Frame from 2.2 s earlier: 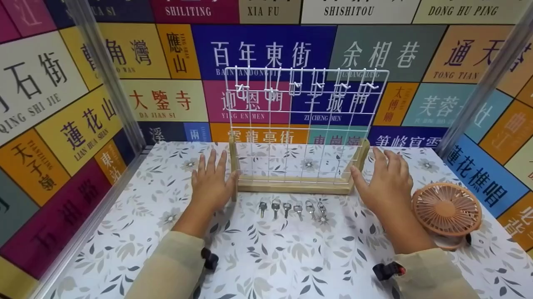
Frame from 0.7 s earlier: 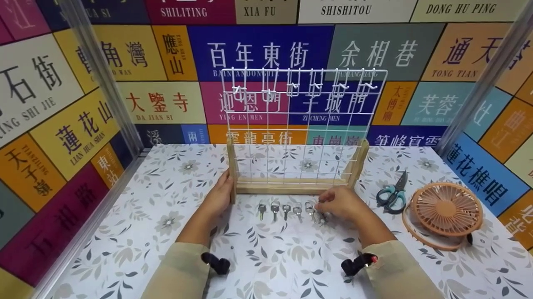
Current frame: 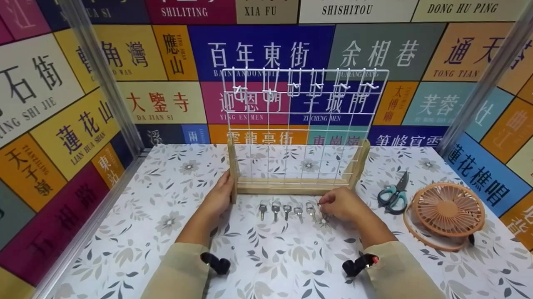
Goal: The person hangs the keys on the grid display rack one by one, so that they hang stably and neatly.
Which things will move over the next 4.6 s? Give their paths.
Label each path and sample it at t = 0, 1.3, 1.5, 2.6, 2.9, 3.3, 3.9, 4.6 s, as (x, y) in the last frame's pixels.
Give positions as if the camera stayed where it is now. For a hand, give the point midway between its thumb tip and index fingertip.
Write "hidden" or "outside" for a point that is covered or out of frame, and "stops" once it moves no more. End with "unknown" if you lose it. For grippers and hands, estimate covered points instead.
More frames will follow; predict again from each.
small metal key with ring: (322, 215) (315, 187) (314, 184) hidden hidden (237, 101) (238, 96) (242, 96)
right hand: (325, 204) (319, 188) (317, 184) (274, 127) (252, 112) (241, 99) (239, 93) (265, 126)

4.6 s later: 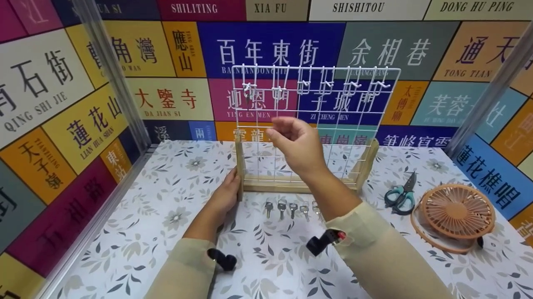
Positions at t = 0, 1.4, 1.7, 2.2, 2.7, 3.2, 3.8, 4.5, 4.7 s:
right hand: (274, 124) (320, 192) (320, 197) (318, 202) (319, 204) (317, 204) (320, 200) stops

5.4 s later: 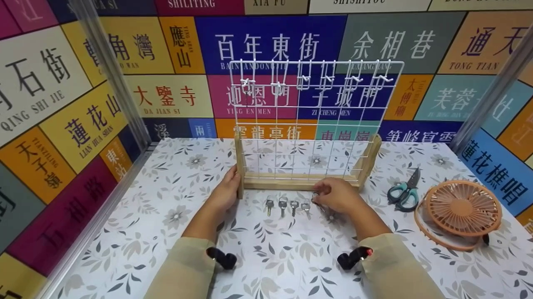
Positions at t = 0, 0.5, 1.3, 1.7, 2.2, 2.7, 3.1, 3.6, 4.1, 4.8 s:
small metal key with ring: (318, 206) (319, 209) (318, 198) (307, 175) (290, 128) (279, 101) (282, 96) stops
right hand: (319, 191) (320, 196) (325, 187) (312, 168) (297, 117) (288, 88) (293, 91) (305, 116) (309, 152) (312, 177)

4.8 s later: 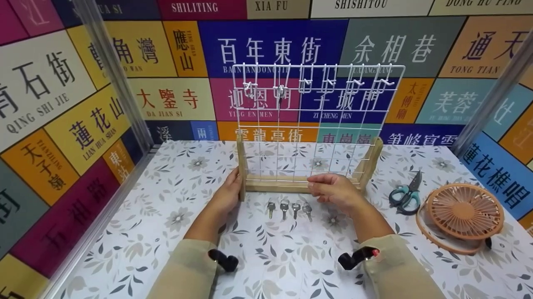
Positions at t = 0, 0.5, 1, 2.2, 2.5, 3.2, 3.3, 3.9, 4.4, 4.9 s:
small metal key with ring: (307, 210) (307, 210) (307, 209) (312, 211) (314, 211) (306, 173) (308, 170) (313, 105) (308, 92) (305, 90)
right hand: (313, 180) (312, 194) (310, 202) (317, 200) (317, 196) (313, 161) (314, 154) (320, 91) (317, 81) (318, 100)

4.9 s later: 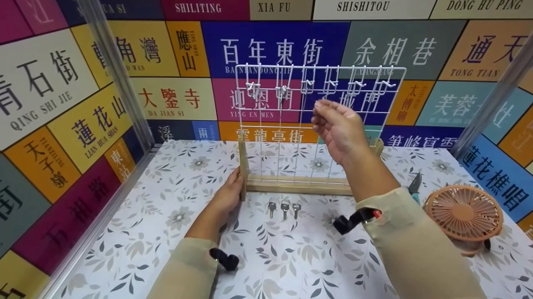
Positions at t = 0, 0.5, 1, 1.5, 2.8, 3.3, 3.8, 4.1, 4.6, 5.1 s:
small metal key with ring: (297, 209) (297, 209) (297, 209) (297, 209) (294, 212) (296, 211) (303, 192) (310, 175) (334, 134) (339, 107)
right hand: (320, 100) (311, 143) (305, 169) (303, 189) (304, 202) (304, 198) (310, 179) (318, 163) (337, 123) (344, 90)

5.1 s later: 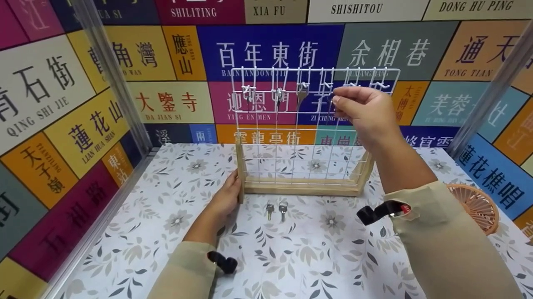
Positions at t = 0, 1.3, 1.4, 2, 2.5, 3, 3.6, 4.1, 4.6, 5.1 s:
small metal key with ring: (335, 108) (326, 94) stops
small metal key with ring: (282, 211) (282, 211) (282, 211) (282, 211) (282, 211) (282, 211) (282, 211) (282, 211) (279, 208) (287, 192)
right hand: (338, 91) (333, 100) (329, 107) (297, 156) (289, 175) (290, 192) (287, 201) (287, 203) (288, 200) (292, 184)

